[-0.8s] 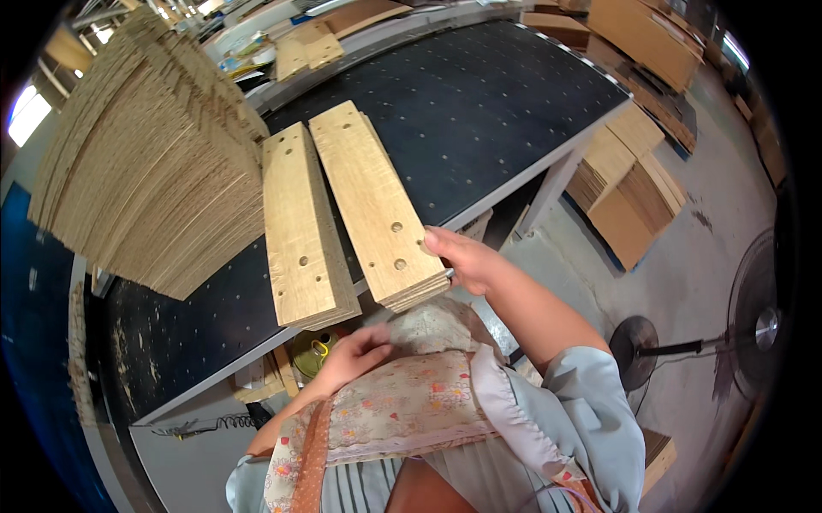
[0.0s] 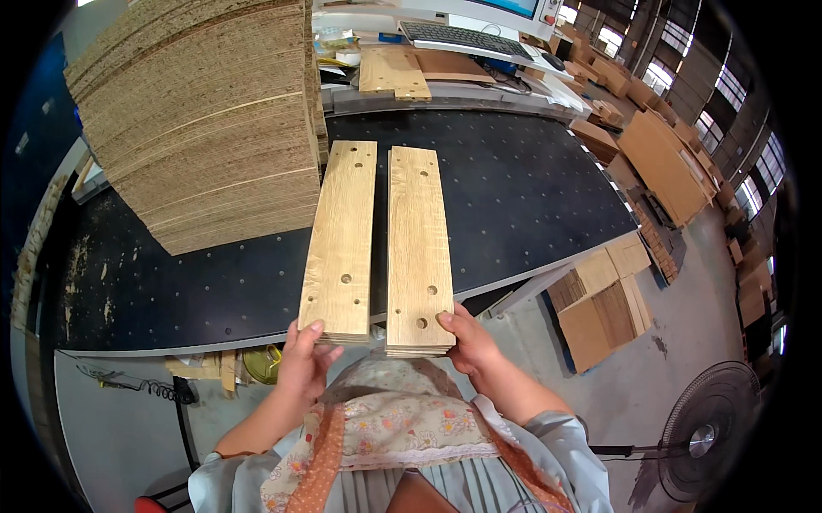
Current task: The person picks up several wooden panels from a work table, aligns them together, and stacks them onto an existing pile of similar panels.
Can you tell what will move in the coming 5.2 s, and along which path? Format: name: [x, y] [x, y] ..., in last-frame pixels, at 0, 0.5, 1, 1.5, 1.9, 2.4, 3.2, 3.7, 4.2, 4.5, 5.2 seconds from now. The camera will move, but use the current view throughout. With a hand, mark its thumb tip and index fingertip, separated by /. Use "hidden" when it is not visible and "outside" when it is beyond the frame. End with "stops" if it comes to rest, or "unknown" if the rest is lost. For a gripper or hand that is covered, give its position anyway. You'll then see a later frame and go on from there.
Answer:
stack of narrow drilled wooden panels: [419, 250] [413, 257] [399, 251] [365, 252] [364, 253] [366, 254] [398, 253] [416, 256] [419, 255] [411, 253] [411, 253]
left hand: [317, 322]/[317, 311] [304, 327]/[309, 315] [397, 190]/[371, 189] [393, 178]/[391, 187] [392, 177]/[389, 189] [387, 178]/[385, 188] [237, 225]/[237, 215] [247, 299]/[248, 283] [183, 332]/[184, 314] [215, 364]/[220, 361] [151, 406]/[153, 406]
right hand: [441, 314]/[426, 297] [431, 323]/[425, 308] [466, 214]/[460, 218] [418, 201]/[417, 202] [411, 200]/[413, 204] [401, 200]/[413, 184] [439, 318]/[435, 304] [446, 310]/[426, 293] [495, 309]/[470, 302] [419, 403]/[406, 408] [252, 329]/[246, 313]

